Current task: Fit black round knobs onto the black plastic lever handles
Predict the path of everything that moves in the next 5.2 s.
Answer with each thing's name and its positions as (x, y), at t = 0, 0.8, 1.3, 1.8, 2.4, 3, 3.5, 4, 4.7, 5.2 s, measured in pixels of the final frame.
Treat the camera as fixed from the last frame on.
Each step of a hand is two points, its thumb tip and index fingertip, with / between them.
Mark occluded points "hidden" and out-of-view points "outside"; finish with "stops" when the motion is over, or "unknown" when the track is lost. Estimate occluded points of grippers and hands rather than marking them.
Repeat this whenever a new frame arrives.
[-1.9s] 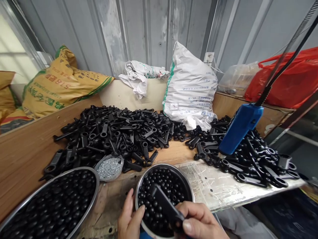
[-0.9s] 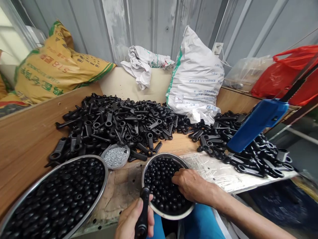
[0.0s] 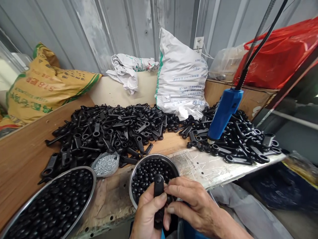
black plastic lever handle: (159, 199) (152, 193) (154, 194) (159, 197) (168, 185) (165, 182) (174, 183) (170, 186) (160, 192) (163, 194)
left hand: (166, 191)/(168, 187) (153, 187)/(152, 175) (155, 191)/(151, 178) (161, 203)/(158, 186) (156, 174)/(164, 164) (162, 187)/(169, 183) (172, 188)/(175, 186) (171, 182)/(168, 170) (160, 179)/(162, 172) (165, 184)/(164, 176)
right hand: (170, 202)/(165, 203) (168, 183)/(166, 176) (165, 181)/(161, 180) (169, 182)/(165, 185) (178, 166)/(182, 175) (174, 163)/(174, 168) (183, 166)/(180, 171) (176, 169)/(174, 174) (172, 171)/(167, 176) (173, 172)/(172, 181)

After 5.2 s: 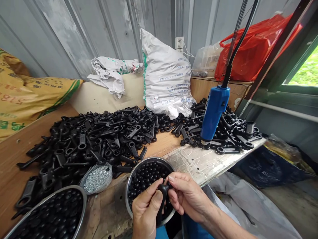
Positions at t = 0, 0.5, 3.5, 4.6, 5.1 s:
left hand: (162, 191)/(160, 182) (166, 204)/(169, 189) unknown
right hand: (169, 176)/(169, 185) (170, 181)/(172, 193) (174, 128)/(176, 127) (168, 129)/(166, 129) (148, 154)/(148, 154)

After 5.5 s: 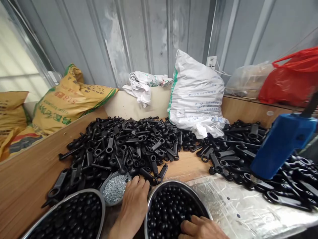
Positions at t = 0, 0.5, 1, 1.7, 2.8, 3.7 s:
black plastic lever handle: (148, 177) (157, 200) outside outside outside outside
black round knob: hidden hidden (207, 218) (196, 236) outside (181, 213)
left hand: (142, 191)/(150, 191) (147, 183)/(148, 187) (174, 216)/(172, 199) outside/(179, 219) outside (183, 230)/(176, 206)

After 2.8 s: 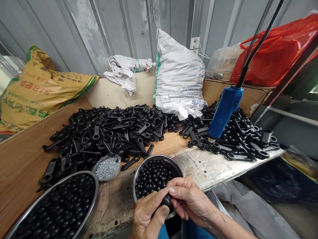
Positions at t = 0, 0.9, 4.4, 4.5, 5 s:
black plastic lever handle: (166, 203) (161, 191) hidden hidden hidden
black round knob: (172, 197) (157, 172) hidden hidden hidden
black plastic lever handle: (130, 163) (130, 163) (130, 171) (119, 176) (132, 193)
left hand: (166, 207)/(169, 192) (154, 178)/(153, 167) (132, 171)/(131, 169) (125, 173)/(122, 172) (130, 209)/(124, 202)
right hand: (168, 187)/(169, 196) (169, 201)/(171, 203) (169, 198)/(170, 198) (170, 186)/(168, 189) (164, 181)/(162, 182)

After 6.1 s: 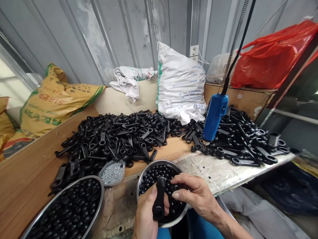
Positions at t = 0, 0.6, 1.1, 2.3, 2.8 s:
left hand: (156, 185)/(166, 204) (162, 192)/(157, 181) (159, 190)/(158, 178) (162, 201)/(158, 188) (166, 202)/(162, 187)
right hand: (175, 194)/(173, 187) (170, 190)/(169, 185) (175, 182)/(173, 181) (170, 183)/(168, 186) (173, 182)/(169, 185)

